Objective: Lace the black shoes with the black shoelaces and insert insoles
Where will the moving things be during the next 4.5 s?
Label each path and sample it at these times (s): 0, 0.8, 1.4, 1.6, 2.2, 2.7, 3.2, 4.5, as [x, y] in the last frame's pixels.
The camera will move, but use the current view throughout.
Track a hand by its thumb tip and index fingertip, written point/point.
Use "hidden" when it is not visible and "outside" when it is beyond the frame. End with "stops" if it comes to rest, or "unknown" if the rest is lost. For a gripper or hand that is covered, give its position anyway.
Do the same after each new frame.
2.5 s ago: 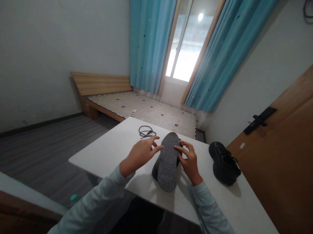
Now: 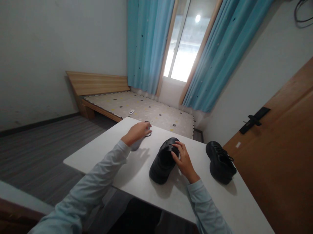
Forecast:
black shoe without laces: [163, 161] [165, 159] [150, 136] [142, 133] [135, 133] [129, 131] [124, 130] [124, 130]
left hand: [151, 132]/[151, 128] [161, 180]/[164, 172] [146, 151]/[149, 147] [139, 146]/[142, 142] [130, 143]/[135, 138] [125, 139]/[129, 133] [139, 134]/[139, 129] [162, 151]/[165, 151]
right hand: [173, 152]/[172, 146] [183, 148]/[178, 147] [185, 147]/[181, 147] [184, 147]/[181, 147] [185, 148]/[181, 148] [186, 149]/[182, 149] [186, 148]/[184, 146] [217, 166]/[220, 166]

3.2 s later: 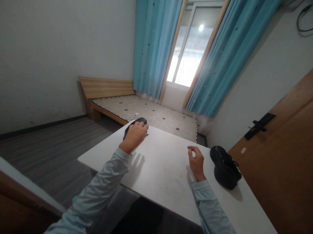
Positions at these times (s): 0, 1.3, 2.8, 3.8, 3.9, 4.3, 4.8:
black laced shoe: [225, 167] [221, 166] [180, 159] [178, 162] stops
black shoelace: [230, 161] [226, 160] [185, 151] [182, 152] [182, 151] [183, 151] [184, 151]
left hand: [147, 135]/[147, 131] [167, 152]/[170, 152] [174, 150]/[174, 148] [177, 156]/[180, 144] stops
right hand: [190, 150]/[188, 148] [221, 169]/[224, 169] [176, 167]/[178, 169] [184, 154]/[185, 156] [184, 153]/[185, 156] [186, 151]/[186, 154] [189, 150]/[188, 152]

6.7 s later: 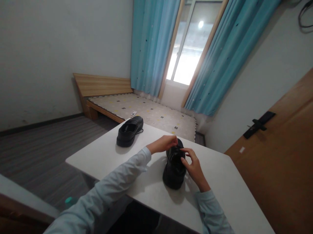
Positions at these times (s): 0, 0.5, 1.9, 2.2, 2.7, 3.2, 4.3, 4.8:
black shoelace: [176, 149] [175, 150] [177, 152] [177, 152] [178, 153] [178, 153] [179, 153] [182, 152]
left hand: [175, 145]/[176, 145] [172, 142]/[170, 138] [177, 153]/[177, 151] [177, 154]/[177, 152] [177, 155]/[178, 152] [178, 155]/[178, 153] stops

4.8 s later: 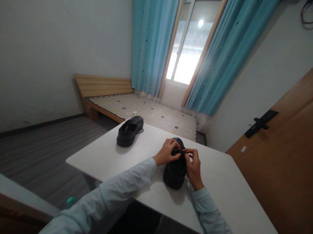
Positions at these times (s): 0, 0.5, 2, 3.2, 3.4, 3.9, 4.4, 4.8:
black shoelace: [182, 152] [186, 153] [184, 156] [185, 160] [185, 158] [187, 155] stops
right hand: [186, 153]/[185, 151] [193, 151]/[194, 152] [184, 152]/[184, 152] [183, 147]/[184, 144] [186, 150]/[188, 142] [189, 148]/[191, 145] [187, 148]/[189, 147] [188, 148]/[189, 149]

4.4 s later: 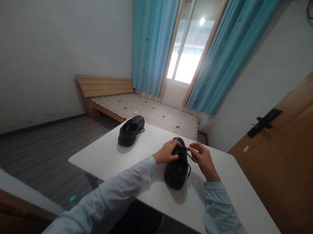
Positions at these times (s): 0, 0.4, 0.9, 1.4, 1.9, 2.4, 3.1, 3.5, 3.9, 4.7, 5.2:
black shoelace: [188, 154] [188, 153] [186, 160] [183, 154] [182, 152] [181, 151] [181, 150] [181, 148] [179, 147] stops
left hand: [177, 156]/[182, 148] [177, 156]/[182, 148] [178, 153]/[182, 147] [179, 151]/[178, 149] [180, 148]/[177, 148] [180, 148]/[177, 148] [180, 147]/[178, 147] [182, 151]/[180, 143] [180, 146]/[178, 141] [177, 143]/[178, 142] [175, 142]/[177, 142]
right hand: [189, 148]/[191, 147] [190, 148]/[190, 148] [191, 149]/[189, 146] [189, 150]/[186, 148] [189, 149]/[186, 149] [188, 150]/[186, 150] [185, 150]/[184, 151] stops

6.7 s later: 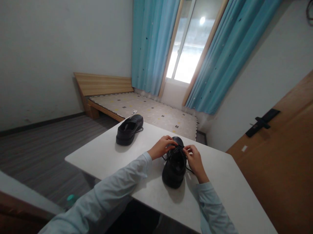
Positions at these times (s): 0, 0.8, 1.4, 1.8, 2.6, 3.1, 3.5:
black shoelace: [179, 148] [181, 149] [182, 149] [182, 149] [183, 149] [184, 150] [186, 150]
right hand: [183, 148]/[184, 150] [184, 147]/[185, 147] [184, 147]/[185, 150] [184, 148]/[186, 150] [185, 146]/[188, 149] [184, 150]/[186, 152] [187, 151]/[190, 154]

